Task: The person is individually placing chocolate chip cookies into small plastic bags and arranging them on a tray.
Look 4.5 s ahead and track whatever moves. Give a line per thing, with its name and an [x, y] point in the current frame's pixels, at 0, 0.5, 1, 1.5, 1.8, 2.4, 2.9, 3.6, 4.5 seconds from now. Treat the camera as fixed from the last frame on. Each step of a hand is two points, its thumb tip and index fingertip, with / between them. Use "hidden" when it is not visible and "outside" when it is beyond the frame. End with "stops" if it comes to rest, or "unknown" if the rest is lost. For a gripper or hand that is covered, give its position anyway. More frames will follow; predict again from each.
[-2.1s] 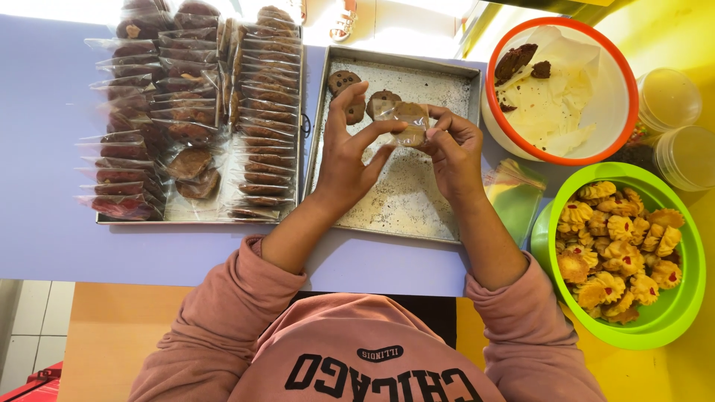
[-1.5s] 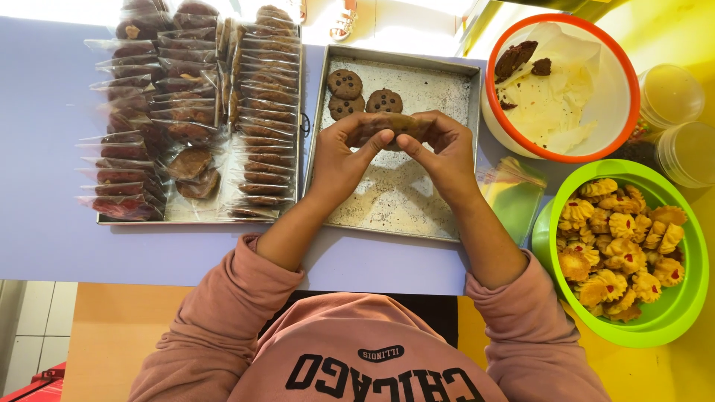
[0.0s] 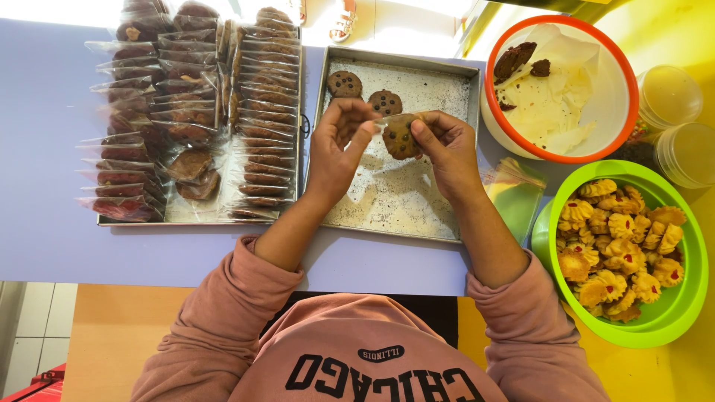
chocolate chip cookie in clear bag: [401, 136] [399, 138] [394, 141] [187, 125] [194, 132] [214, 141] [218, 147] stops
small clear plastic bag: hidden hidden hidden hidden hidden hidden hidden [504, 186] [384, 106]
small clear plastic bag: hidden hidden hidden hidden hidden hidden hidden [504, 186] [385, 106]
left hand: [373, 122]/[371, 108] [386, 127]/[366, 94] [399, 151]/[393, 129] [192, 123]/[177, 117] [202, 133]/[187, 137] [223, 151]/[206, 140] [383, 136]/[387, 126] [385, 147]/[389, 144] [373, 118]/[375, 101]
right hand: [410, 119]/[408, 121] [406, 126]/[407, 123] [395, 139]/[406, 131] [419, 120]/[428, 109] [422, 116]/[429, 109] [419, 121]/[426, 106] [496, 172]/[497, 145] [511, 193]/[506, 189] [375, 125]/[397, 83]

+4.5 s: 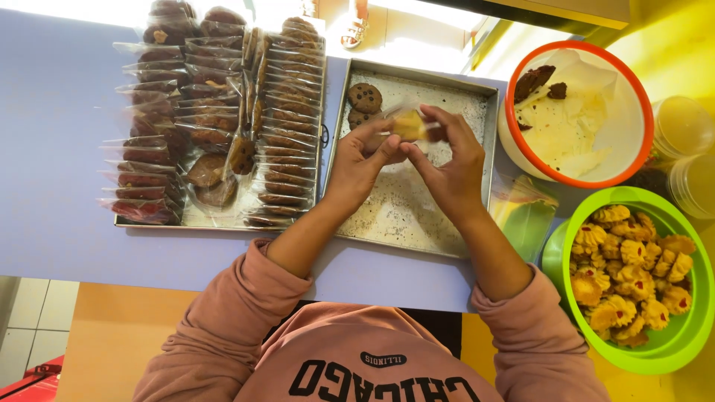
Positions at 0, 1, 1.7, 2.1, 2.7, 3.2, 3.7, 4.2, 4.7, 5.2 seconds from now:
chocolate chip cookie: [402, 122] [402, 122] [402, 122] [402, 122] [400, 120] [402, 119] [415, 94] [426, 94] [428, 118] [417, 135]
small clear plastic bag: [409, 125] [423, 123] [449, 168] [391, 125] [388, 125] [391, 128] [396, 149] [408, 161] [421, 167] [415, 169]
small clear plastic bag: [409, 125] [405, 127] [410, 214] stops
left hand: [397, 136]/[399, 119] [408, 139]/[408, 124] [429, 174]/[433, 173] [379, 126]/[386, 123] [390, 134]/[369, 107] [388, 132]/[375, 117] [394, 137]/[378, 136] [403, 143]/[395, 145] [415, 155]/[407, 160] [409, 149]/[393, 151]
right hand: [399, 143]/[424, 105] [433, 131]/[465, 109] [466, 184]/[491, 155] [450, 174]/[464, 144] [393, 141]/[402, 96] [395, 137]/[411, 91] [416, 94]/[421, 84] [428, 94]/[430, 89] [435, 119]/[447, 98] [423, 137]/[437, 108]

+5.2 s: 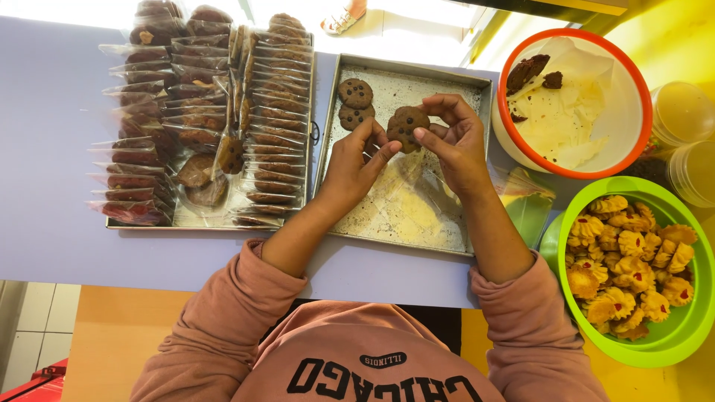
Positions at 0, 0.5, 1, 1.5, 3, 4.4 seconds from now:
chocolate chip cookie: [408, 128] [410, 130] [408, 138] [403, 142] [388, 142] [384, 151]
small clear plastic bag: [407, 163] [407, 164] [405, 161] [401, 158] [388, 146] [386, 148]
left hand: [399, 143]/[384, 146] [402, 146]/[385, 149] [404, 148]/[388, 146] [401, 149]/[384, 118] [390, 133]/[364, 101] [394, 141]/[374, 107]
right hand: [414, 131]/[428, 101] [415, 132]/[423, 109] [408, 137]/[409, 117] [405, 139]/[410, 108] [387, 152]/[390, 119] [392, 144]/[393, 131]

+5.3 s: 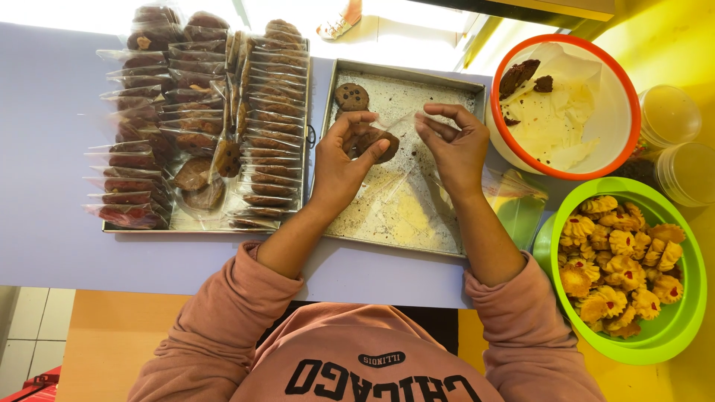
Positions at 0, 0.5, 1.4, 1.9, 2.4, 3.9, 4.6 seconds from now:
chocolate chip cookie: [378, 145] [376, 144] [401, 125] [404, 127] [403, 132] [394, 134] [396, 134]
small clear plastic bag: [387, 136] [381, 138] [399, 121] [403, 122] [402, 130] [394, 132] [395, 133]
left hand: [386, 140]/[373, 116] [385, 138]/[371, 114] [378, 128]/[369, 123] [366, 126]/[368, 129] [381, 135]/[373, 114] [372, 126]/[373, 134] [375, 131]/[366, 145]
right hand: [415, 126]/[425, 107] [417, 127]/[404, 115] [424, 118]/[425, 118] [428, 116]/[432, 116] [419, 122]/[422, 122] [414, 122]/[414, 130] [415, 125]/[418, 137]

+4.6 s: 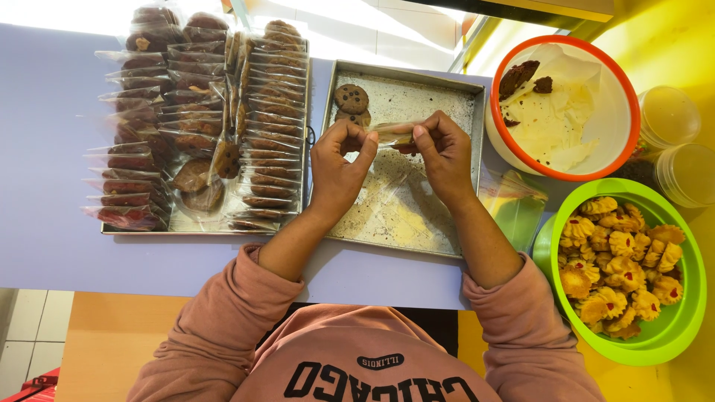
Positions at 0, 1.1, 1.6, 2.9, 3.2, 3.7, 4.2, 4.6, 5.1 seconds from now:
left hand: [374, 132]/[366, 146] [374, 143]/[364, 151] [368, 139]/[365, 123] [385, 154]/[384, 120] [391, 151]/[388, 135] [390, 144]/[383, 139] [395, 152]/[388, 143] [392, 157]/[390, 145] [389, 153]/[388, 144]
right hand: [415, 126]/[418, 138] [416, 129]/[418, 145] [417, 129]/[420, 144] [421, 129]/[427, 146] [422, 130]/[427, 142] [421, 129]/[412, 120] [420, 129]/[417, 120] [421, 132]/[417, 125] [421, 133]/[412, 116]

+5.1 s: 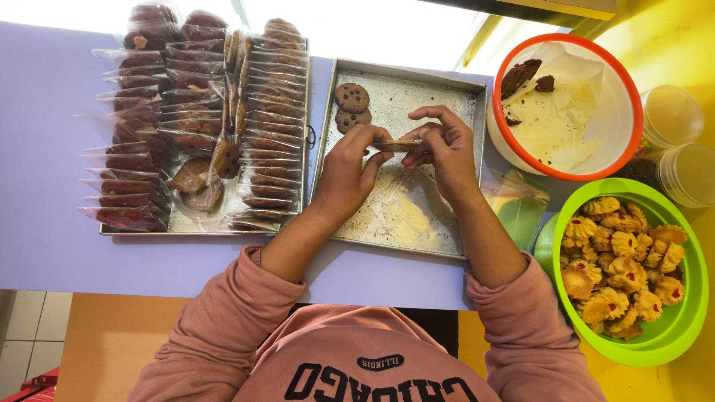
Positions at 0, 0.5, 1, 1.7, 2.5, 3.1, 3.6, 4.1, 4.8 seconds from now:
chocolate chip cookie: [397, 146] [393, 140] [387, 129] [394, 127] [391, 144] [156, 141] [218, 151] [216, 150] [215, 157]
small clear plastic bag: [397, 146] [393, 140] [387, 129] [394, 127] [391, 144] [157, 139] [218, 149] [216, 148] [215, 155]
left hand: [390, 153]/[389, 143] [389, 146]/[386, 135] [381, 136]/[375, 127] [383, 135]/[379, 133] [397, 153]/[390, 127] [176, 143]/[155, 139] [232, 156]/[214, 153] [236, 153]/[182, 130] [414, 201]/[395, 178]
right hand: [422, 132]/[413, 115] [423, 133]/[408, 125] [397, 138]/[397, 131] [404, 132]/[404, 135] [397, 146]/[395, 141] [397, 141]/[407, 120] [397, 141]/[407, 115] [410, 131]/[421, 109] [441, 112]/[455, 99]

